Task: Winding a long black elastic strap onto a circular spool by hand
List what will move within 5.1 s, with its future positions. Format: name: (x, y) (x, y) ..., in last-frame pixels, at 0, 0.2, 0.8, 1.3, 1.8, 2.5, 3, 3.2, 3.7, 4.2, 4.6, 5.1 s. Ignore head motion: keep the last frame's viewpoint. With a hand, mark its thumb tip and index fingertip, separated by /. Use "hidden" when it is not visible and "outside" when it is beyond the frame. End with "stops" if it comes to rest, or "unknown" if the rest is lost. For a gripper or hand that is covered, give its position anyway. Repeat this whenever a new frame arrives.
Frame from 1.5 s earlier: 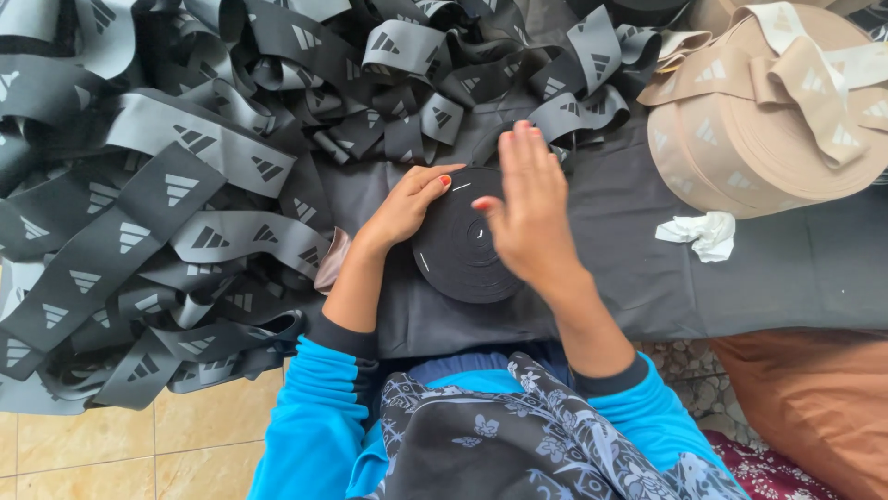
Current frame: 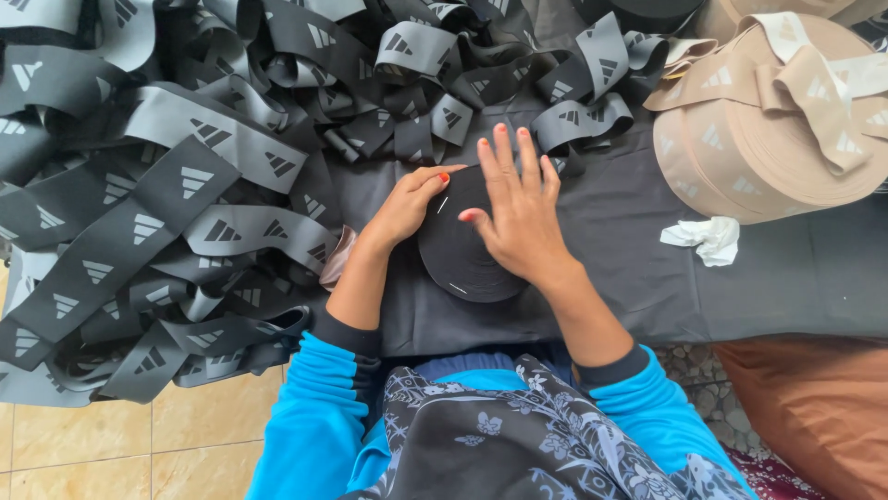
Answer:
loose black and grey logo strap: (580, 121) (584, 123) (579, 121) (578, 118) (569, 121) (522, 119) (573, 134) (576, 178) (568, 149) (623, 98) (554, 86) (599, 147)
right hand: (459, 213)/(482, 142) (454, 220)/(470, 164) (470, 245)/(468, 195) (455, 242)/(471, 188) (458, 266)/(455, 207) (472, 142)/(470, 111) (681, 90)/(632, 78) (684, 75)/(656, 78) (561, 175)/(551, 144) (681, 66)/(665, 45) (549, 138)/(535, 109) (608, 150)/(598, 149)

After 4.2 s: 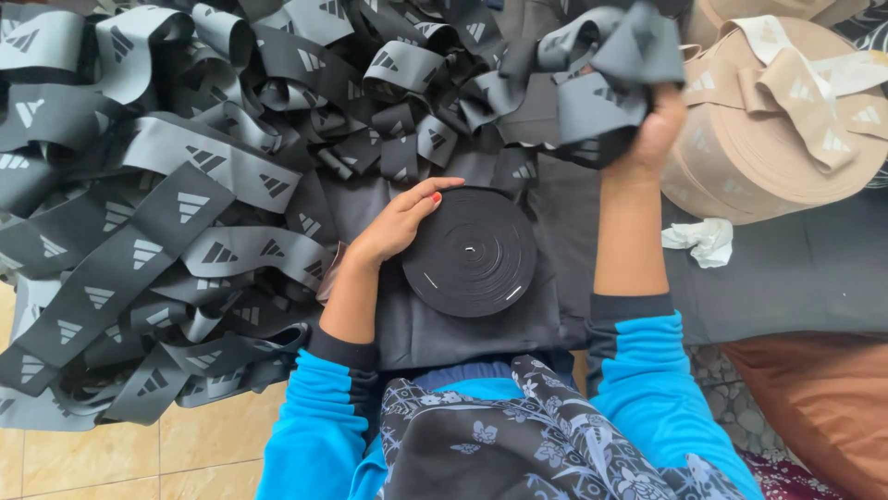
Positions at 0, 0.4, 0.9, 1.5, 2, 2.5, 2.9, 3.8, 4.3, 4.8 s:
loose black and grey logo strap: (604, 104) (535, 95) (587, 152) (588, 160) (578, 164) (555, 156) (540, 152) (528, 158) (516, 162) (501, 151)
left hand: (436, 200)/(461, 185) (437, 198)/(461, 184) (433, 199)/(461, 180) (429, 191)/(448, 169) (432, 195)/(458, 182) (430, 207)/(452, 193) (433, 194)/(457, 179) stops
right hand: (658, 71)/(642, 51) (534, 146)/(518, 119) (596, 154)/(585, 154) (444, 228)/(460, 173) (444, 259)/(464, 203) (448, 249)/(468, 185) (469, 231)/(497, 190) (451, 240)/(470, 191) (450, 268)/(447, 215) (470, 153)/(492, 132)

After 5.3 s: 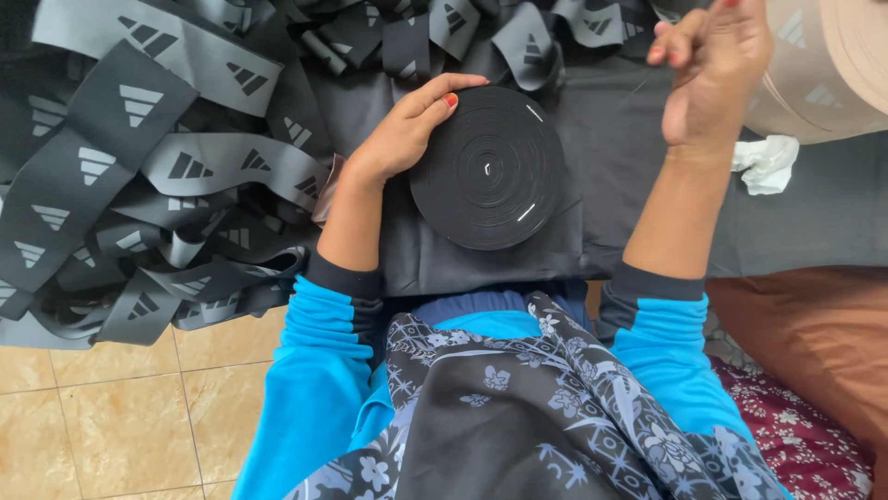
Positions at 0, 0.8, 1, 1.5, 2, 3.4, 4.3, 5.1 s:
loose black and grey logo strap: (534, 44) (616, 30) (640, 67) (651, 65) (623, 81) (621, 78) (605, 71) (608, 67)
left hand: (452, 103)/(480, 85) (450, 106)/(479, 88) (450, 106)/(480, 90) (448, 107)/(476, 83) (445, 108)/(476, 90) (439, 110)/(472, 90) (436, 109)/(462, 65) (424, 67)/(472, 76)
right hand: (707, 3)/outside outside outside (521, 81)/(549, 8) (471, 165)/(514, 105) (464, 184)/(500, 116) (424, 172)/(463, 92) (456, 167)/(487, 97)

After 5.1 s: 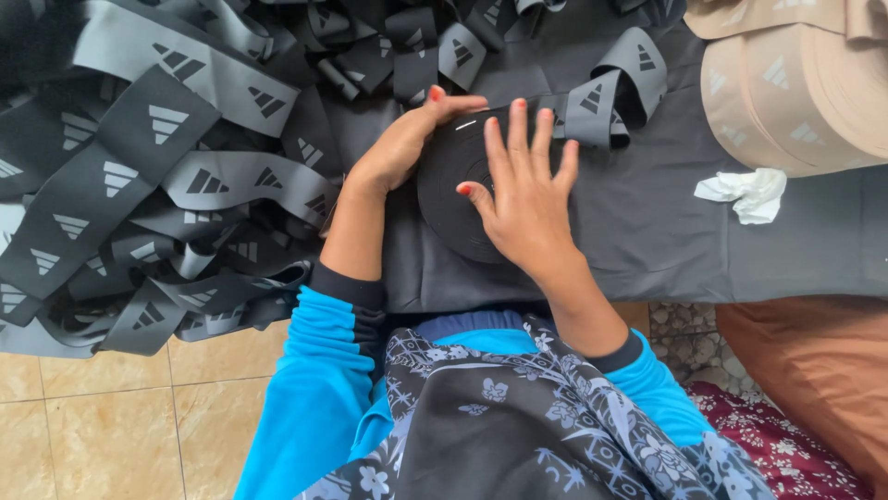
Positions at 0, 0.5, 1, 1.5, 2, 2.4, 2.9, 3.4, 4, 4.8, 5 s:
loose black and grey logo strap: (608, 97) (588, 91) (573, 88) (567, 78) (556, 69) (643, 108) (592, 108) (684, 35) (665, 83) (665, 83) (648, 136)
left hand: (437, 92)/(479, 101) (456, 122)/(480, 109) (455, 127)/(480, 113) (457, 135)/(481, 114) stops
right hand: (463, 185)/(494, 121) (462, 219)/(467, 152) (461, 213)/(478, 154) (500, 184)/(490, 155) (575, 67)/(580, 63) (727, 60)/(698, 110) (583, 111)/(631, 69) (732, 71)/(799, 54) (538, 106)/(521, 75) (471, 161)/(500, 94) (481, 183)/(524, 120)

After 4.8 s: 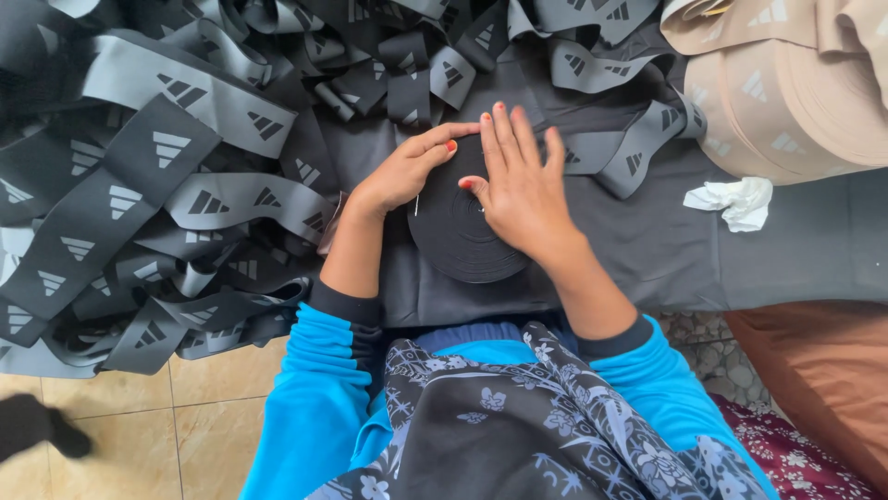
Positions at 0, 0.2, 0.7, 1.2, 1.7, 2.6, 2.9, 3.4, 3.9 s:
loose black and grey logo strap: (635, 146) (634, 147) (616, 144) (613, 141) (607, 146) (575, 117) (615, 101) (615, 82) (610, 131)
right hand: (466, 174)/(493, 110) (476, 194)/(516, 133) (470, 241)/(470, 166) (451, 195)/(477, 128) (450, 237)/(471, 168) (571, 169)/(567, 138) (673, 111)/(670, 108) (564, 137)/(562, 103) (556, 181)/(548, 167)

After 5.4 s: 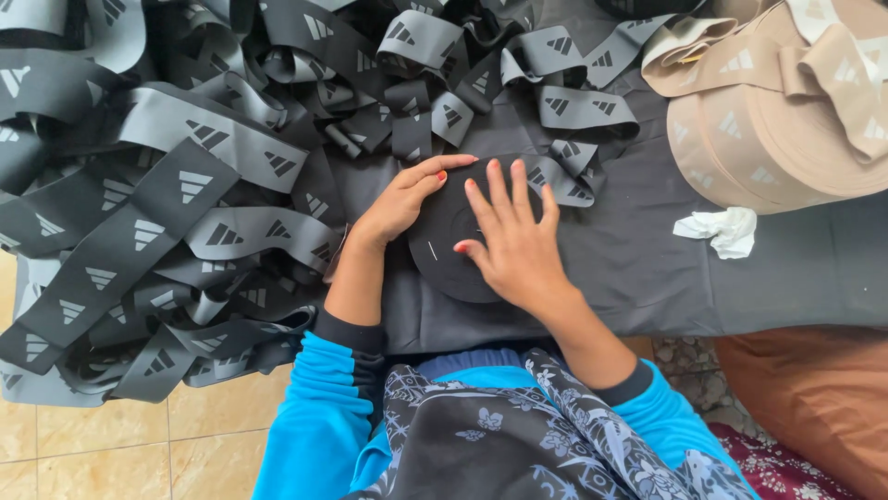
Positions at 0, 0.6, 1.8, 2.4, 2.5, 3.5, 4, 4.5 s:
loose black and grey logo strap: (576, 160) (569, 133) (560, 137) (584, 154) (603, 154) (545, 97) (713, 130) (578, 142)
right hand: (457, 240)/(467, 181) (465, 269)/(460, 208) (477, 223)/(471, 189) (576, 187)/(580, 165) (600, 182)/(605, 165) (542, 101)/(549, 79) (865, 92)/(880, 49) (617, 77)/(636, 26)

